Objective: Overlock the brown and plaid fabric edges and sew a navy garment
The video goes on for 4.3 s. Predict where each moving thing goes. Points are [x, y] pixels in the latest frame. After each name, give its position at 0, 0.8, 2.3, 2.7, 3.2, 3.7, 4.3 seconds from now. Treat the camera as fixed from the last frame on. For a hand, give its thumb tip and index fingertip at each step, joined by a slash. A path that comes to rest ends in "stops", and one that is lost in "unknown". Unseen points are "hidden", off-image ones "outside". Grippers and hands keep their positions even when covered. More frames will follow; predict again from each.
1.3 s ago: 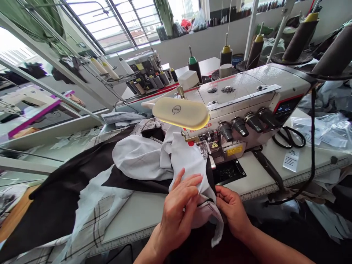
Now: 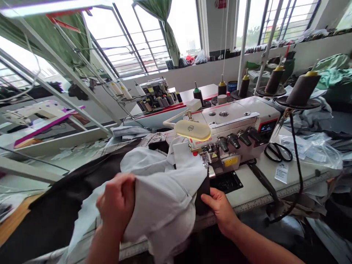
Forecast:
brown and plaid garment with white lining: [164, 187] [168, 177] [178, 171] [174, 170] [174, 170] [149, 169] [150, 203]
right hand: [199, 197]/[196, 198] [206, 199]/[202, 192] [208, 188]/[204, 188] [206, 180]/[205, 188] [203, 182]/[202, 191] [171, 221]/[170, 223] [187, 218]/[184, 215]

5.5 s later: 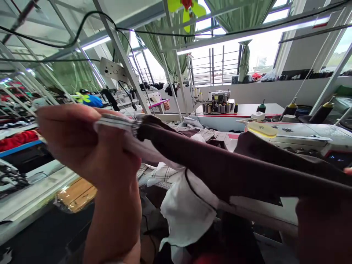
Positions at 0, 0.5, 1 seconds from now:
brown and plaid garment with white lining: [209, 172] [234, 213] [191, 176]
left hand: [121, 122]/[98, 125] [215, 253]/[213, 250] unknown

